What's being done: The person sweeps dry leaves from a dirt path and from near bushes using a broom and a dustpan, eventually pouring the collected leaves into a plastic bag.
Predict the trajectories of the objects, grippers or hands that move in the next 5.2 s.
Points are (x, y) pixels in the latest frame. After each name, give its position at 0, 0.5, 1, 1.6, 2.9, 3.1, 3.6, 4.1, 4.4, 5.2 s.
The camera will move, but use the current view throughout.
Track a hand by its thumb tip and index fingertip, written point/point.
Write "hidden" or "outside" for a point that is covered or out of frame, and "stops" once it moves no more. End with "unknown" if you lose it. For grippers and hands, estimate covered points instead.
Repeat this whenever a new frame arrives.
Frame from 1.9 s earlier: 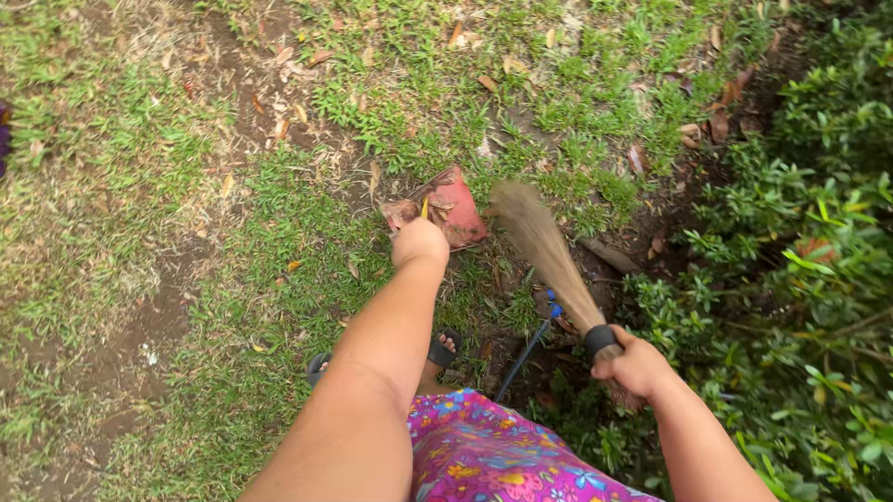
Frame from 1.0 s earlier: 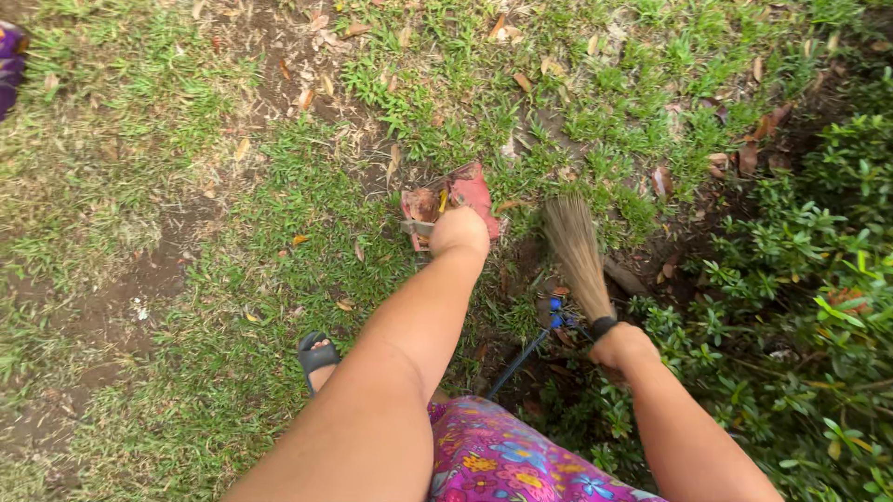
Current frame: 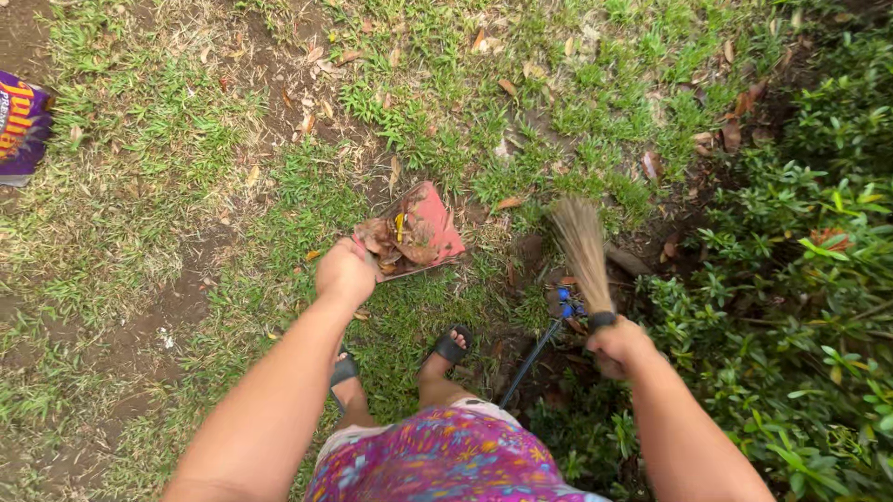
stick broom with black band: (590, 276) (489, 325) (479, 335) (535, 305) (459, 320) (513, 278) (392, 290) (432, 225) (337, 255) (337, 275)
red dustpan with wooden handle: (413, 231) (389, 242) (374, 260) (356, 265) (361, 271) (356, 274) (295, 248) (255, 233) (253, 218) (237, 242)
pile of dry leaves: (396, 237) (380, 246) (362, 264) (348, 266) (352, 274) (349, 277) (290, 252) (249, 238) (249, 220) (233, 246)
left hand: (366, 264)/(360, 259) (365, 265)/(357, 264) (333, 297)/(326, 289) (302, 308)/(307, 315) (327, 307)/(336, 315) (286, 332)/(296, 320) (271, 283)/(279, 297) (192, 256)/(209, 265) (235, 267)/(231, 273) (203, 279)/(206, 294)
right hand: (588, 346)/(599, 330) (541, 433)/(552, 394) (468, 391)/(471, 385) (531, 378)/(555, 342) (533, 399)/(527, 336) (571, 353)/(567, 299) (408, 349)/(428, 313) (434, 282)/(450, 259) (350, 324)/(370, 282) (347, 341)/(379, 305)

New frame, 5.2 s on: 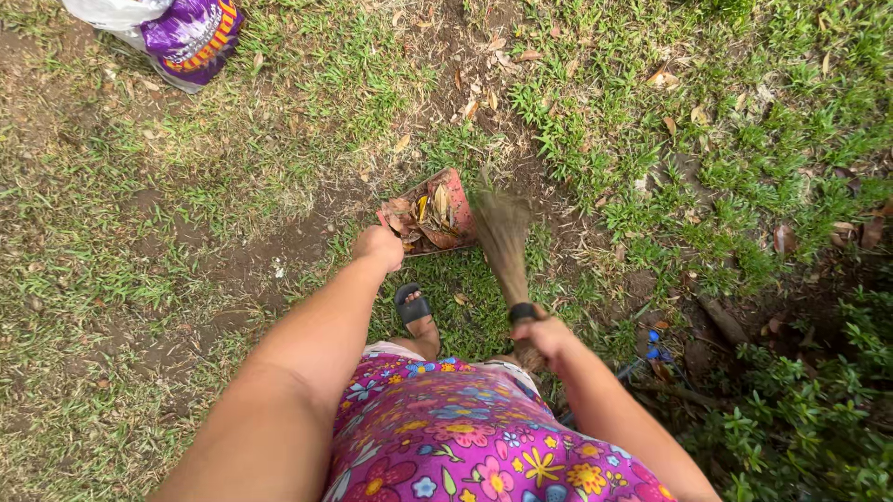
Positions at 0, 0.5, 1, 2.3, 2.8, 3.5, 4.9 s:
stick broom with black band: (511, 272) (548, 259) (461, 302) (511, 400) (393, 375) (360, 347) (553, 73)
red dustpan with wooden handle: (428, 216) (409, 215) (402, 224) (358, 279) (332, 276) (331, 275) (332, 152)
pile of dry leaves: (424, 219) (405, 218) (384, 233) (357, 280) (331, 276) (317, 280) (326, 152)
left hand: (391, 242)/(389, 256) (352, 241)/(357, 240) (344, 272)/(345, 262) (271, 312)/(274, 312) (274, 299)/(278, 298) (280, 316)/(284, 313) (285, 171)/(272, 178)
right hand: (517, 337)/(537, 309) (577, 340)/(585, 295) (521, 390)/(522, 337) (490, 440)/(494, 433) (397, 465)/(414, 424) (365, 435)/(398, 386) (539, 134)/(576, 102)

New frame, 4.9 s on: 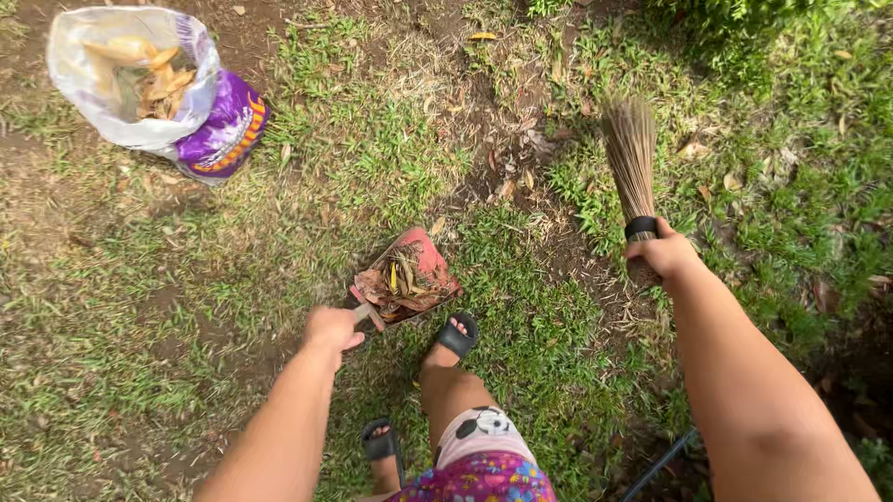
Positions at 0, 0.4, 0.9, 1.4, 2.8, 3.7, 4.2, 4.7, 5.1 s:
stick broom with black band: (635, 188) (539, 252) (581, 157) (516, 292) (421, 365) (382, 362) (414, 294) (336, 388) (353, 223)
red dustpan with wooden handle: (406, 279) (404, 253) (396, 251) (395, 257) (371, 289) (301, 312) (293, 312) (263, 320) (199, 270)
pile of dry leaves: (400, 279) (402, 256) (394, 253) (393, 261) (355, 297) (296, 316) (290, 316) (257, 328) (191, 278)
left hand: (362, 307)/(344, 311) (374, 301)/(372, 301) (377, 312)/(377, 307) (386, 305)/(382, 312) (358, 341)/(365, 343) (271, 395)/(267, 379) (278, 394)/(279, 394) (229, 420)/(227, 417) (161, 383)/(164, 375)
right hand: (627, 252)/(658, 214) (613, 346)/(602, 284) (597, 226)/(619, 195) (598, 394)/(586, 320) (489, 478)/(490, 405) (426, 449)/(436, 391) (426, 375)/(455, 328) outside/(414, 424) (389, 307)/(414, 246)

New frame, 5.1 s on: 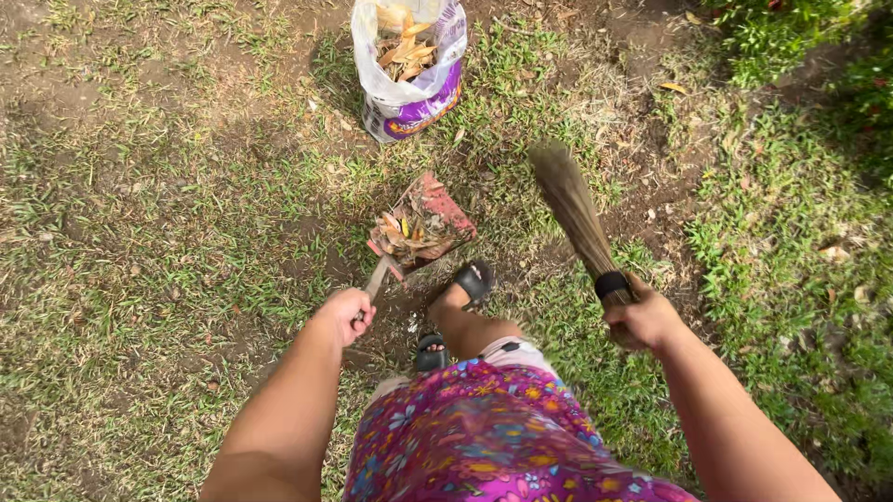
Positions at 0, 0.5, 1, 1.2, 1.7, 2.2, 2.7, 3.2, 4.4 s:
stick broom with black band: (586, 237) (485, 248) (539, 126) (488, 161) (544, 201) (451, 234) (637, 94) outside (503, 22)
red dustpan with wooden handle: (421, 227) (422, 189) (419, 193) (414, 182) (399, 172) (392, 168) (504, 43) outside outside
pile of dry leaves: (413, 231) (405, 220) (410, 231) (408, 222) (414, 222) (408, 218) (518, 118) outside (399, 33)
left hand: (367, 309)/(367, 303) (377, 235)/(378, 228) (371, 232)/(372, 228) (364, 238)/(363, 237) (375, 209)/(370, 214) (358, 227)/(355, 220) (331, 153)/(361, 144) outside (298, 118)/(271, 41)
right hand: (607, 318)/(629, 273) (532, 322)/(530, 281) (547, 193)/(563, 162) (546, 228)/(532, 199) (544, 267)/(569, 233) (473, 334)/(498, 288) (628, 254)/(681, 191) (668, 185)/(732, 96) (539, 178)/(566, 108)

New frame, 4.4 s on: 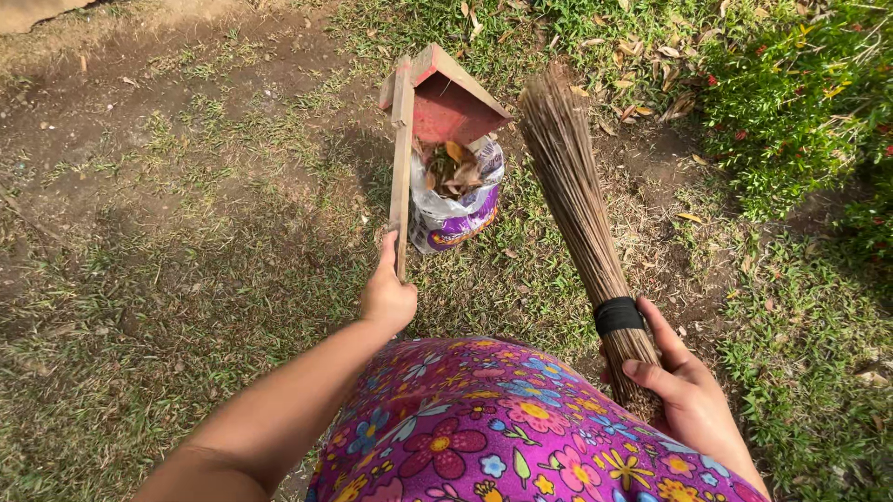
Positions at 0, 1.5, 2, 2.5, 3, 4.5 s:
stick broom with black band: (589, 240) (817, 428) outside outside outside outside
red dustpan with wooden handle: (444, 100) (735, 254) (813, 299) outside outside outside
left hand: (406, 285)/(391, 228) (609, 280)/(610, 288) (730, 299)/(727, 309) outside outside outside
right hand: (631, 368)/(640, 302) outside/(792, 476) outside outside outside outside

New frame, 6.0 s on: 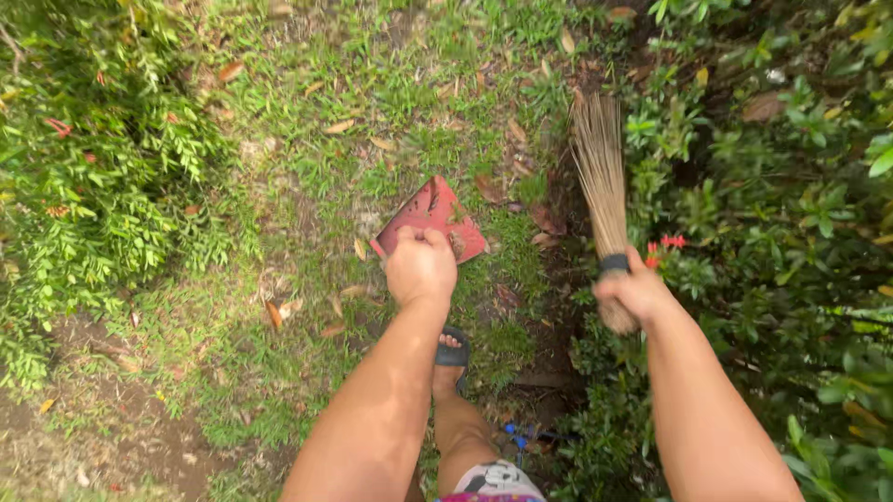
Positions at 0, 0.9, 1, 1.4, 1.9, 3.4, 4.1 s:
stick broom with black band: (606, 216) (546, 315) (526, 330) (587, 328) (480, 415) (470, 450) (475, 377)
red dustpan with wooden handle: (430, 223) (420, 250) (418, 247) (423, 271) (413, 265) (384, 341) (361, 368)
left hand: (428, 230)/(423, 239) (423, 267)/(410, 267) (423, 274)/(408, 271) (388, 328)/(387, 338) (396, 324)/(397, 324) (356, 418)/(357, 420) (346, 433)/(353, 447)
right hand: (596, 289)/(627, 243) (541, 388)/(565, 345) (536, 414)/(556, 361) (591, 415)/(613, 358) outside/(525, 444) outside/(491, 482) (503, 458)/(507, 395)

